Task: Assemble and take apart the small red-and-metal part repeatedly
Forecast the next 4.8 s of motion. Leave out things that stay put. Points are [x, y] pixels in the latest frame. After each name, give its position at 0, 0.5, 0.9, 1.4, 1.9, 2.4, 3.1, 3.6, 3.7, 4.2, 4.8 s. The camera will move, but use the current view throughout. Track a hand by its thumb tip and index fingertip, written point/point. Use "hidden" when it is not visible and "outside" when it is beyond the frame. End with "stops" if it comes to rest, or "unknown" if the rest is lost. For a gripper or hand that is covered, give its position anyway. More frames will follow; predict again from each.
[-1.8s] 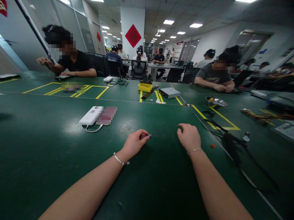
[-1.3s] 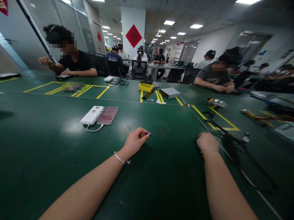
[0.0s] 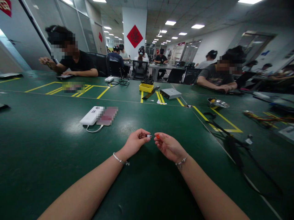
small red plastic piece: [158, 137] [158, 137] [158, 136] [159, 134] [155, 137] [152, 135] [153, 136] hidden hidden hidden [207, 140]
small silver metal piece: [149, 136] [150, 138] [149, 135] [151, 136] [152, 138] [149, 135] [151, 138] [201, 131] [203, 135] [204, 137] [206, 139]
right hand: [159, 135]/[156, 135] [160, 134]/[157, 134] [160, 135]/[156, 135] [162, 133]/[158, 133] [155, 138]/[155, 135] [154, 137]/[150, 132] [153, 138]/[151, 134] [202, 131]/[200, 130] [206, 134]/[204, 134] [202, 133]/[203, 130] [154, 144]/[151, 135]

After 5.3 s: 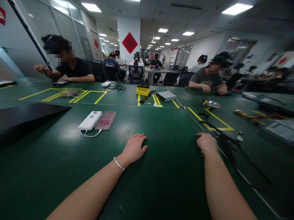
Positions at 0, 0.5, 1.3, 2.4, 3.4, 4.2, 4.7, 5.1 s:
small red plastic piece: [201, 138] [201, 138] [201, 138] [155, 135] [151, 139] [152, 138] [152, 135] [151, 138]
left hand: [146, 146]/[147, 138] [147, 146]/[147, 139] [147, 138]/[148, 138] [147, 139]/[145, 135] [146, 142]/[143, 139] [146, 136]/[148, 139] [147, 141]/[146, 138] [146, 141]/[146, 138]
right hand: [200, 140]/[196, 136] [199, 134]/[199, 133] [156, 140]/[156, 131] [157, 135]/[156, 135] [153, 139]/[153, 137] [154, 137]/[153, 135] [155, 136]/[153, 135] [153, 139]/[152, 136]

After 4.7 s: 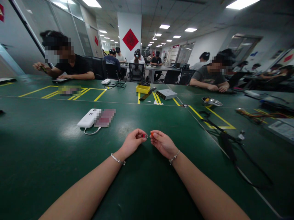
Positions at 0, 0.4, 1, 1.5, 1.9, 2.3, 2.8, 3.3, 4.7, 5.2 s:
small red plastic piece: [152, 133] [150, 136] [150, 135] [148, 135] [148, 136] [165, 136] [184, 136] [201, 136] stops
small silver metal piece: [146, 136] [145, 136] [147, 138] [146, 136] [147, 138] [183, 129] [191, 133] [200, 137] hidden [180, 128]
right hand: [154, 134]/[153, 133] [152, 137]/[151, 134] [152, 136]/[151, 135] [150, 136]/[147, 134] [149, 137]/[148, 135] [184, 129]/[182, 129] [202, 135]/[200, 134] [173, 130]/[173, 124] [200, 133]/[199, 132] [180, 129]/[180, 128]

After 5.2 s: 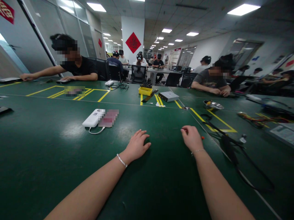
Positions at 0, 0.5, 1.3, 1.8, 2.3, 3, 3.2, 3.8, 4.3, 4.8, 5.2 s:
small red plastic piece: [203, 138] [203, 138] [181, 133] [155, 138] [154, 138] [154, 136] stops
small silver metal piece: [182, 130] [151, 139] [148, 135] [150, 138] [149, 138] [150, 135] [150, 135] [148, 134] stops
left hand: [150, 144]/[150, 136] [150, 139]/[151, 139] [148, 136]/[149, 135] [151, 141]/[150, 138] [150, 142]/[149, 138] [147, 134]/[151, 139] [148, 134]/[151, 139] [147, 133]/[149, 138] [147, 133]/[149, 137] [148, 134]/[149, 135] [147, 136]/[146, 134]
right hand: [183, 130]/[182, 130] [156, 141]/[153, 134] [182, 135]/[180, 133] [155, 139]/[153, 137] [155, 138]/[154, 136] stops

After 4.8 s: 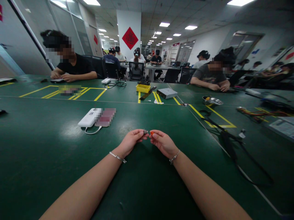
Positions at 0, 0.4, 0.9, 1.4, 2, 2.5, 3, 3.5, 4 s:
small red plastic piece: [152, 133] [151, 133] [150, 135] [149, 134] [148, 135] [169, 135] [188, 135] [203, 135] [203, 135]
small silver metal piece: [146, 132] [144, 132] [146, 135] [147, 135] [147, 136] [168, 136] [186, 136] [202, 136] hidden
left hand: [145, 133]/[147, 133] [144, 135]/[143, 132] [147, 138]/[145, 134] [148, 137]/[146, 136] [149, 139]/[146, 136] [145, 138]/[146, 137] [145, 136]/[146, 139] [145, 142]/[147, 134] [144, 142]/[147, 135]
right hand: [154, 135]/[152, 132] [153, 136]/[151, 133] [150, 138]/[149, 134] [150, 136]/[148, 131] [150, 136]/[148, 132] [199, 130]/[198, 130] [204, 131]/[204, 129] [147, 144]/[144, 135] unknown

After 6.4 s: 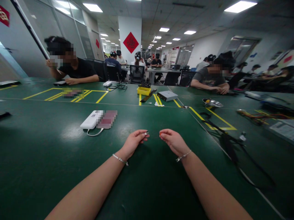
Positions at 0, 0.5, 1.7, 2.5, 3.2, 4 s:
small red plastic piece: [160, 134] [154, 136] [155, 136] [156, 136] [152, 138] [149, 136]
small silver metal piece: [147, 133] [147, 136] [149, 136] [149, 135] [150, 138] [148, 137]
left hand: [146, 135]/[147, 132] [148, 138]/[148, 133] [149, 139]/[150, 136] [149, 137]/[151, 137] [150, 141]/[150, 140] [147, 139]/[147, 138]
right hand: [163, 135]/[162, 132] [155, 138]/[154, 134] [157, 134]/[155, 135] [158, 134]/[157, 136] [153, 136]/[153, 137] [157, 132]/[149, 134]

